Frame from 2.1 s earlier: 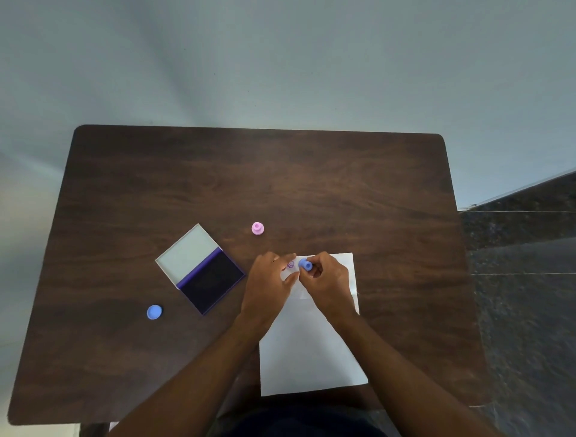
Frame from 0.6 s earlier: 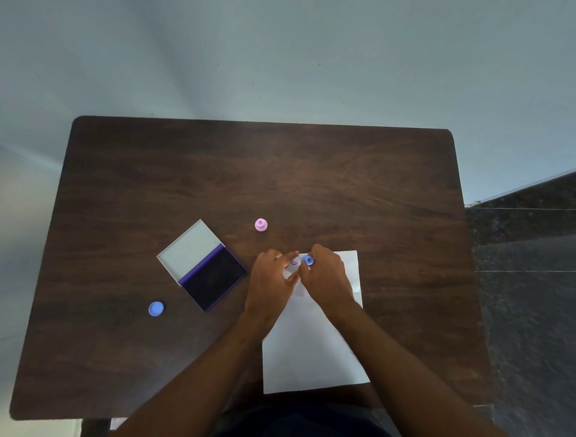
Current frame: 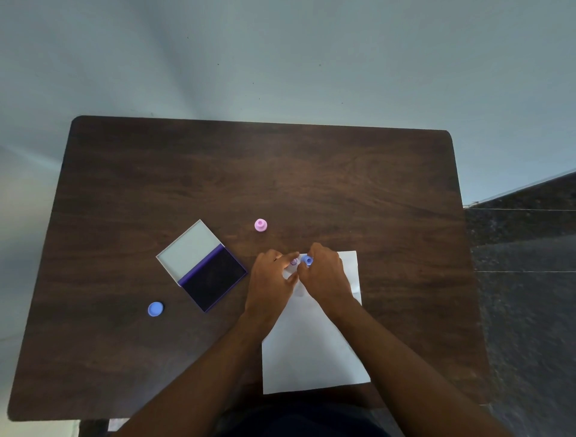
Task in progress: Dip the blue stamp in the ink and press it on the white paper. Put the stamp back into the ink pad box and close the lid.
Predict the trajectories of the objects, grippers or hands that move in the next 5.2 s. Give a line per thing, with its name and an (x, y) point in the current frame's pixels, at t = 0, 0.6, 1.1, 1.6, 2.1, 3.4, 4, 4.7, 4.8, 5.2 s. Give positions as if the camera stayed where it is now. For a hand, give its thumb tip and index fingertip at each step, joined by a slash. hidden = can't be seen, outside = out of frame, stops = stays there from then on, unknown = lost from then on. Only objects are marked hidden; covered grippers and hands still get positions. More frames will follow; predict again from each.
blue stamp: (308, 260) (309, 261) (308, 261) (308, 260) (319, 267) (226, 284) (188, 294) (181, 296) stops
round blue stamp cap: (156, 309) (156, 309) (156, 309) (156, 309) (156, 309) (156, 309) (153, 311) (168, 309) (166, 310) (173, 303)
left hand: (299, 266)/(281, 254) (297, 266)/(280, 253) (299, 268)/(297, 255) (295, 263)/(280, 253) (297, 266)/(284, 248) (185, 312)/(181, 302) (159, 313)/(142, 300) (172, 311)/(166, 300) (170, 310)/(166, 298) (178, 312)/(169, 290)
right hand: (296, 261)/(308, 255) (296, 261)/(308, 255) (296, 262)/(307, 259) (297, 262)/(308, 257) (310, 268)/(320, 269) (223, 284)/(230, 278) (188, 292)/(194, 285) (181, 298)/(186, 287) stops

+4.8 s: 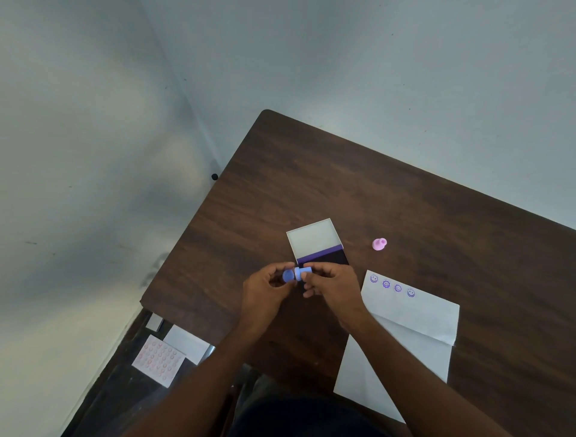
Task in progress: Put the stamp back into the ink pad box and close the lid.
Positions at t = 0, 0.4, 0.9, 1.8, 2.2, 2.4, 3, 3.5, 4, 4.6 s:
blue stamp: (302, 272) (306, 273) (305, 272) (307, 268) (326, 256) (339, 252) (371, 243) (369, 242) (370, 241) hidden
round blue stamp cap: (288, 276) (297, 273) (297, 273) (300, 269) (320, 256) hidden hidden hidden hidden hidden
left hand: (295, 277)/(291, 266) (302, 281)/(296, 261) (298, 278)/(296, 264) (301, 277)/(298, 261) (319, 261)/(314, 249) (328, 254)/(324, 249) (356, 244)/(351, 241) (344, 265)/(334, 250) (347, 258)/(334, 250) (324, 234)/(328, 234)
right hand: (304, 274)/(306, 268) (307, 275)/(308, 268) (305, 273)/(306, 267) (312, 267)/(307, 268) (324, 258)/(326, 257) (337, 253)/(341, 254) (373, 240)/(377, 249) (369, 236)/(375, 241) (367, 236)/(373, 235) (341, 233)/(342, 225)

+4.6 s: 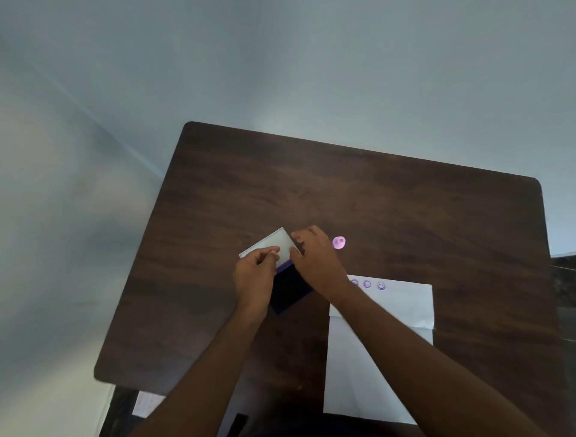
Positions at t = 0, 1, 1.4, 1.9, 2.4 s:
purple ink pad box with white lid: (283, 268) (273, 272) (275, 271) (285, 283) (288, 289)
left hand: (274, 252)/(279, 249) (240, 272)/(241, 265) (236, 275)/(242, 267) (239, 286)/(252, 286) (258, 303)/(265, 307)
right hand: (292, 245)/(293, 235) (294, 251)/(287, 242) (299, 249)/(292, 236) (313, 251)/(311, 249) (316, 274)/(311, 270)

